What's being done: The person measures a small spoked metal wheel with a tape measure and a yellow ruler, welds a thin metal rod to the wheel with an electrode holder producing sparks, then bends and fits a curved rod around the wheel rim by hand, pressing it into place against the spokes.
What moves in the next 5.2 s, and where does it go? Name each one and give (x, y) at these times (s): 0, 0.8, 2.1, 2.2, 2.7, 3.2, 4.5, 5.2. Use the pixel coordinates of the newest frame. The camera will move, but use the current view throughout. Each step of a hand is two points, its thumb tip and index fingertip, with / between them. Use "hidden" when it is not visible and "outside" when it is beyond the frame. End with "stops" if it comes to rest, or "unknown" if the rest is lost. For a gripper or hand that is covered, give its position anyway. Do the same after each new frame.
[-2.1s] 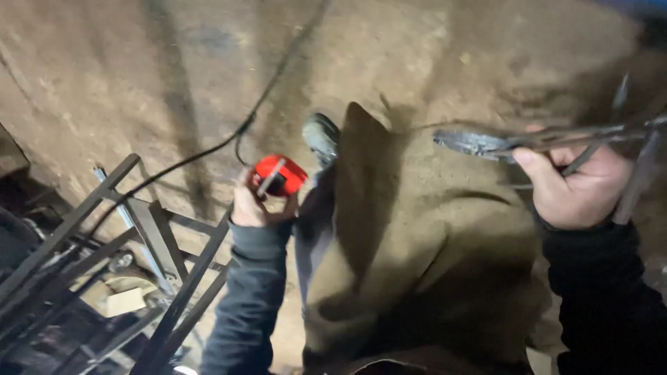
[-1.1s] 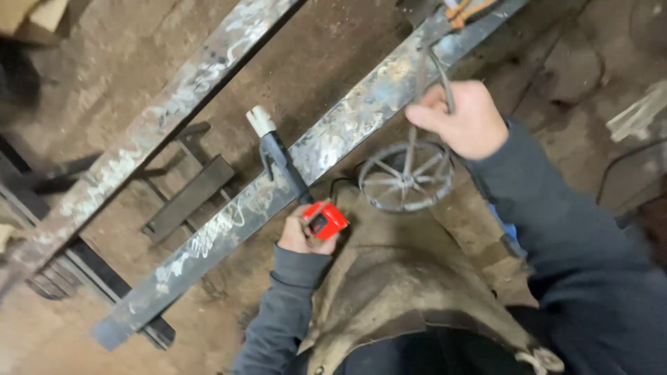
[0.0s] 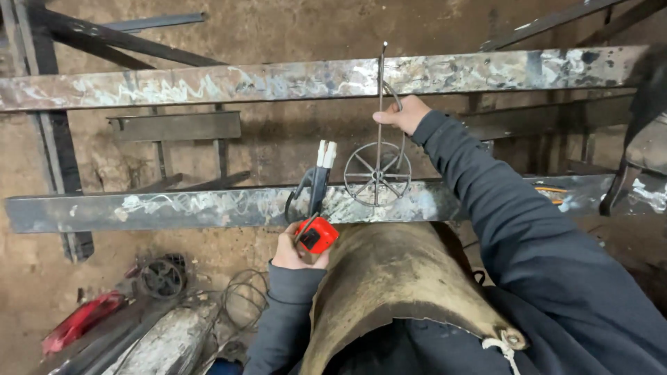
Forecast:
red tape measure: (316, 235) (259, 212) (238, 199) stops
curved metal rod: (402, 130) (431, 103) (431, 192) (434, 196) (443, 167) (423, 160) (415, 171) (417, 243)
curved metal rod: (300, 233) hidden (181, 187) (180, 186) (175, 185) (179, 204) stops
black electrode holder with white jaws: (320, 179) (320, 179) (320, 179) (320, 179) (320, 179) (320, 179) (320, 179) (288, 180)
left hand: (328, 248)/(299, 226) (272, 220)/(245, 202) (183, 194)/(175, 192) (180, 195)/(171, 188) (190, 195)/(172, 190) (299, 200)/(288, 192) (292, 206)/(279, 201) (294, 209)/(285, 207)
right hand: (376, 117)/(394, 124) (405, 104)/(408, 117) (413, 178)/(402, 190) (417, 181)/(406, 192) (448, 151)/(438, 157) (434, 137)/(425, 147) (407, 176)/(400, 183) (408, 250)/(399, 251)

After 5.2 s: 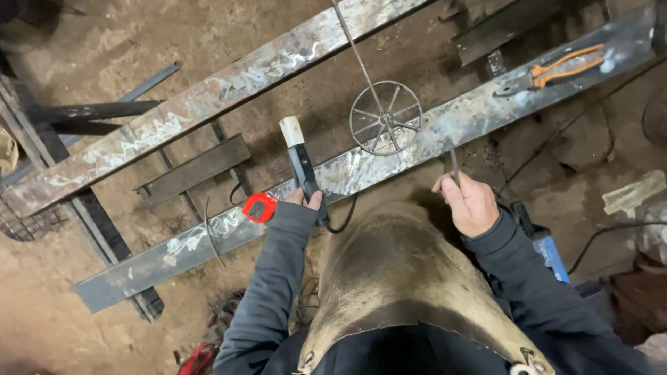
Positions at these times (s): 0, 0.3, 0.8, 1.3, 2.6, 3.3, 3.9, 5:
curved metal rod: (456, 177) (496, 199) (546, 227) (513, 149) (485, 158) stops
black electrode holder with white jaws: (303, 169) (305, 166) (321, 168) stops
left hand: (320, 194)/(312, 197) (326, 190)/(308, 188) (495, 251)/(492, 239) (469, 161)/(472, 158) (408, 294)/(397, 290) (384, 356)/(382, 355) outside outside
right hand: (446, 179)/(438, 186) (451, 216)/(447, 205) (525, 239)/(512, 241) (505, 209)/(496, 194) (524, 228)/(534, 221) (389, 266)/(381, 250) (363, 321)/(352, 309) (367, 325)/(362, 310)

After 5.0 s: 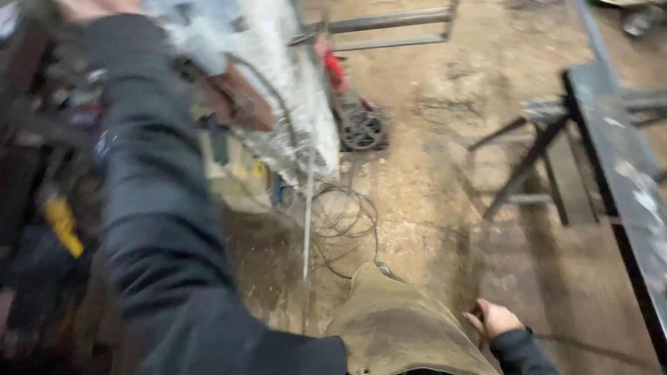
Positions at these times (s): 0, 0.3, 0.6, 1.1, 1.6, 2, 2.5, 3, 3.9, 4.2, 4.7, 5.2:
black electrode holder with white jaws: outside outside outside outside outside outside outside outside (582, 346) outside outside outside
thin grey welding electrode: hidden hidden (628, 350) outside outside outside outside outside outside outside outside outside
right hand: (467, 314)/(478, 312) (483, 299)/(500, 291) (589, 365)/(611, 348) outside outside outside outside outside outside outside outside outside

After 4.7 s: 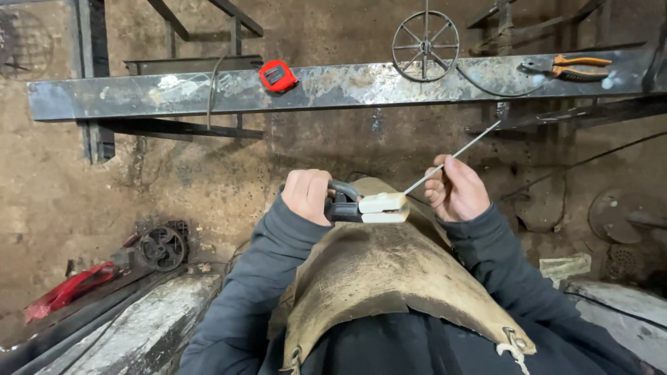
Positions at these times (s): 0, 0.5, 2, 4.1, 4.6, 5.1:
black electrode holder with white jaws: (352, 208) (349, 219) (340, 75) hidden hidden hidden
thin grey welding electrode: (450, 158) (458, 169) hidden hidden hidden hidden
left hand: (326, 190)/(328, 175) (327, 198)/(327, 187) (346, 94)/(312, 74) unknown
right hand: (454, 158)/(440, 162) (454, 172)/(439, 177) (435, 155)/(427, 159) (478, 241)/(478, 248) (483, 227)/(481, 238) (497, 238)/(495, 250)

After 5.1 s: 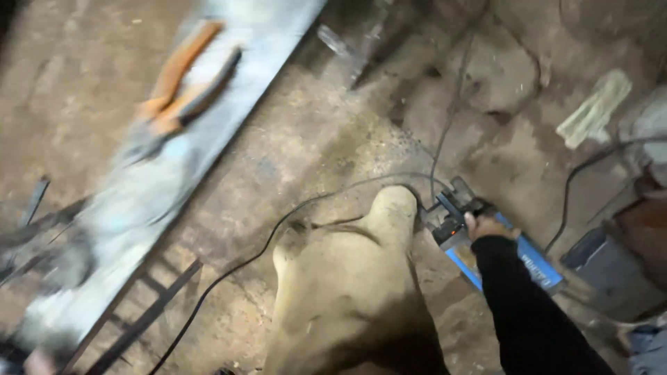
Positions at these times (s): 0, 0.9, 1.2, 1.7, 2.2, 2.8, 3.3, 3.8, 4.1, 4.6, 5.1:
curved metal rod: (197, 220) (197, 220) (197, 220) (197, 220) (199, 220) (173, 222) (81, 195) (77, 194) (80, 194) (73, 193) (70, 195)
left hand: (65, 342)/(29, 346) outside outside outside outside outside outside outside outside outside outside
right hand: (467, 213)/(479, 220) outside/(226, 364) outside outside (155, 243)/(201, 258) (107, 210)/(138, 232) outside/(30, 199) outside/(21, 193) outside/(26, 191) outside/(17, 190) outside/(12, 188)

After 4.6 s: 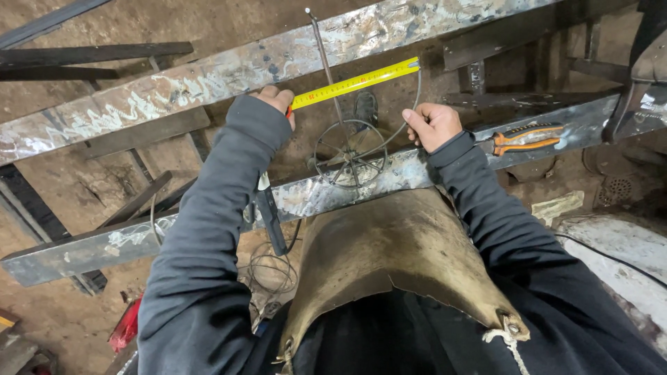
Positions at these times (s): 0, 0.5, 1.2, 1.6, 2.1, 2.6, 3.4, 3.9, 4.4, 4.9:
left hand: (290, 114)/(287, 102) (290, 112)/(286, 101) (287, 109)/(284, 98) (286, 107)/(283, 96) (285, 107)/(282, 96) (281, 107)/(278, 95) (281, 105)/(277, 93) stops
right hand: (406, 112)/(411, 130) (405, 111)/(411, 128) (403, 107)/(408, 124) (403, 106)/(409, 123) (402, 105)/(407, 121) stops

